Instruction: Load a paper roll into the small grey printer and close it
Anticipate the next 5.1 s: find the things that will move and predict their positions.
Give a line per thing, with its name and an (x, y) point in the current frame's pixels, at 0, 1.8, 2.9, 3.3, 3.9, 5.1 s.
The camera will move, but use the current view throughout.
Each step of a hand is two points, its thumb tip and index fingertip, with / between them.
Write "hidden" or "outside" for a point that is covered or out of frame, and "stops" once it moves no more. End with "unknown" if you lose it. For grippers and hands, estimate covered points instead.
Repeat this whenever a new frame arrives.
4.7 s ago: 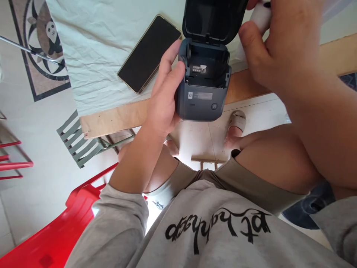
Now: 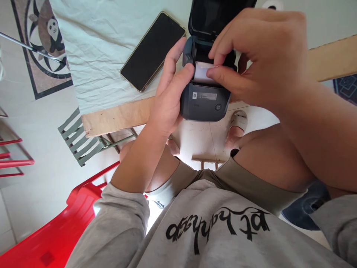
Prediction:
white paper roll: (205, 72) (209, 93) (208, 98) (204, 99) stops
left hand: (197, 55)/(193, 45) (208, 77)/(191, 43) (206, 54)/(192, 40) (194, 55)/(192, 38) (176, 26)/(178, 29) (188, 53)/(179, 20)

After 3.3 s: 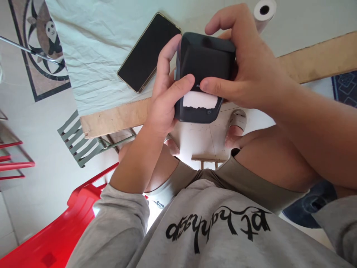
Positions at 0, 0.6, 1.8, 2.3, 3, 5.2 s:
white paper roll: (200, 100) (201, 98) (200, 99) (200, 94) (208, 73) hidden
white paper roll: (262, 16) (262, 16) (262, 16) (262, 16) hidden (246, 40)
left hand: (188, 56)/(186, 40) (170, 28)/(174, 30) (182, 54)/(173, 21) (177, 54)/(182, 38) (190, 55)/(189, 42) (193, 56)/(191, 46)
right hand: (200, 85)/(202, 38) (201, 83)/(200, 43) (206, 93)/(201, 39) (202, 87)/(201, 36) (225, 55)/(217, 48) (239, 61)/(231, 19)

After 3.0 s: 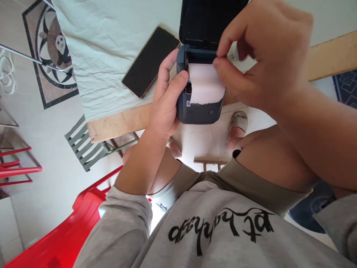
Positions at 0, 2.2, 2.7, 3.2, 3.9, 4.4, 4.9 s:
white paper roll: (205, 79) hidden hidden hidden (274, 25) stops
white paper roll: hidden (241, 46) (251, 31) (225, 61) (205, 83) (205, 85) (205, 86)
left hand: (188, 63)/(187, 52) (191, 64)/(189, 56) (189, 61)/(186, 54) (192, 61)/(189, 54) (190, 65)/(188, 57) (208, 84)/(189, 56) (208, 86)/(189, 58)
right hand: (221, 62)/(213, 56) (235, 65)/(225, 29) (239, 49)/(236, 9) (225, 79)/(216, 47) (214, 94)/(210, 85) (222, 89)/(213, 72) (249, 41)/outside

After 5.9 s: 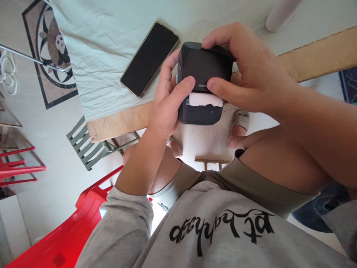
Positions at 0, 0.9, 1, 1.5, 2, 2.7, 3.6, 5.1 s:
white paper roll: (206, 99) (204, 102) (204, 103) (206, 100) (207, 100) (209, 103) (205, 107) (207, 71)
left hand: (197, 62)/(189, 55) (195, 66)/(187, 54) (193, 72)/(188, 52) (193, 67)/(191, 55) (193, 69)/(191, 56) (197, 74)/(190, 56) (184, 65)/(191, 59) (184, 49)/(196, 56)
right hand: (208, 82)/(197, 52) (205, 90)/(201, 36) (205, 91)/(198, 41) (208, 83)/(200, 51) (208, 83)/(200, 51) (210, 86)/(200, 53) (205, 77)/(202, 40) (218, 37)/(224, 6)

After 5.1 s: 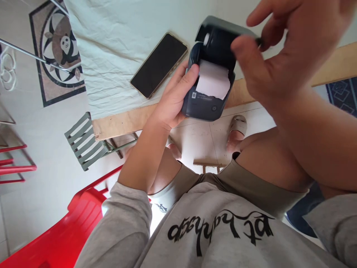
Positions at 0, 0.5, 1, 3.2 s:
white paper roll: (275, 38) (275, 38) (275, 38) (265, 41)
white paper roll: (213, 77) (214, 78) (216, 84) hidden
right hand: (227, 51)/(230, 26) (223, 59)/(221, 57) (217, 87)/(216, 59) unknown

